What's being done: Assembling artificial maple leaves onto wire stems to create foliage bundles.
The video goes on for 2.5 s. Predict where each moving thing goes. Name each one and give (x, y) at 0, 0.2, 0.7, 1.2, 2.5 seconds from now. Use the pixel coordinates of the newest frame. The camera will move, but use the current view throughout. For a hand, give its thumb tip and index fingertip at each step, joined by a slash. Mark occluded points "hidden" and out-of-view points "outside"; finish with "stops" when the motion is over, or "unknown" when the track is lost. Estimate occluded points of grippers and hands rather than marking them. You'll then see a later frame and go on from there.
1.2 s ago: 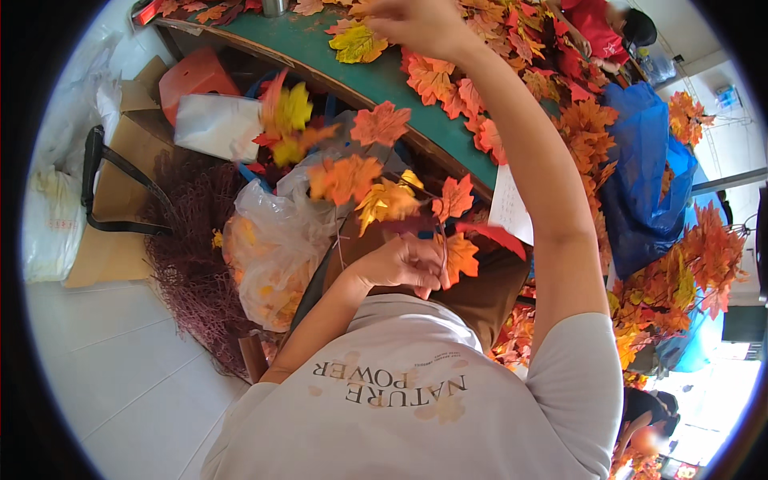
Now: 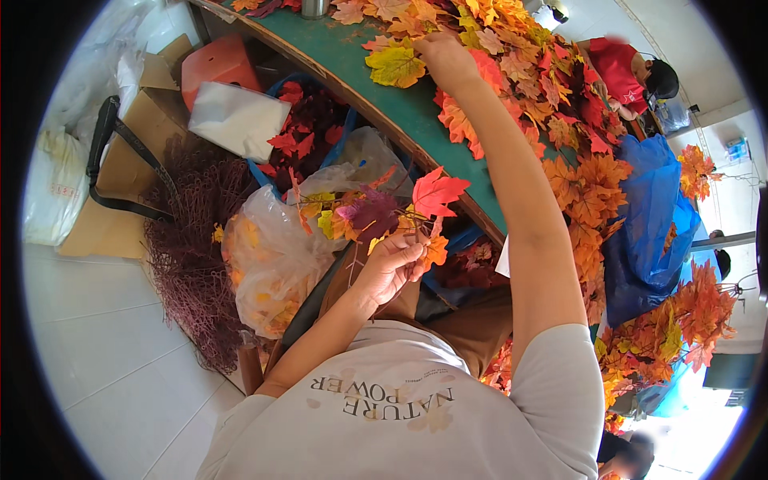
wire stem with multicolored maple leaves: (374, 214) (378, 207) (387, 225) (415, 262) (396, 257)
dark red maple leaf: hidden hidden hidden (487, 294) (480, 279)
left hand: (417, 244)/(423, 244) (406, 234)/(412, 234) (407, 248)/(415, 235) (468, 315)/(474, 268) (477, 315)/(477, 302)
right hand: (429, 54)/(417, 43) (424, 57)/(417, 43) (628, 165)/(626, 155) (494, 315)/(490, 301) (491, 299)/(487, 289)

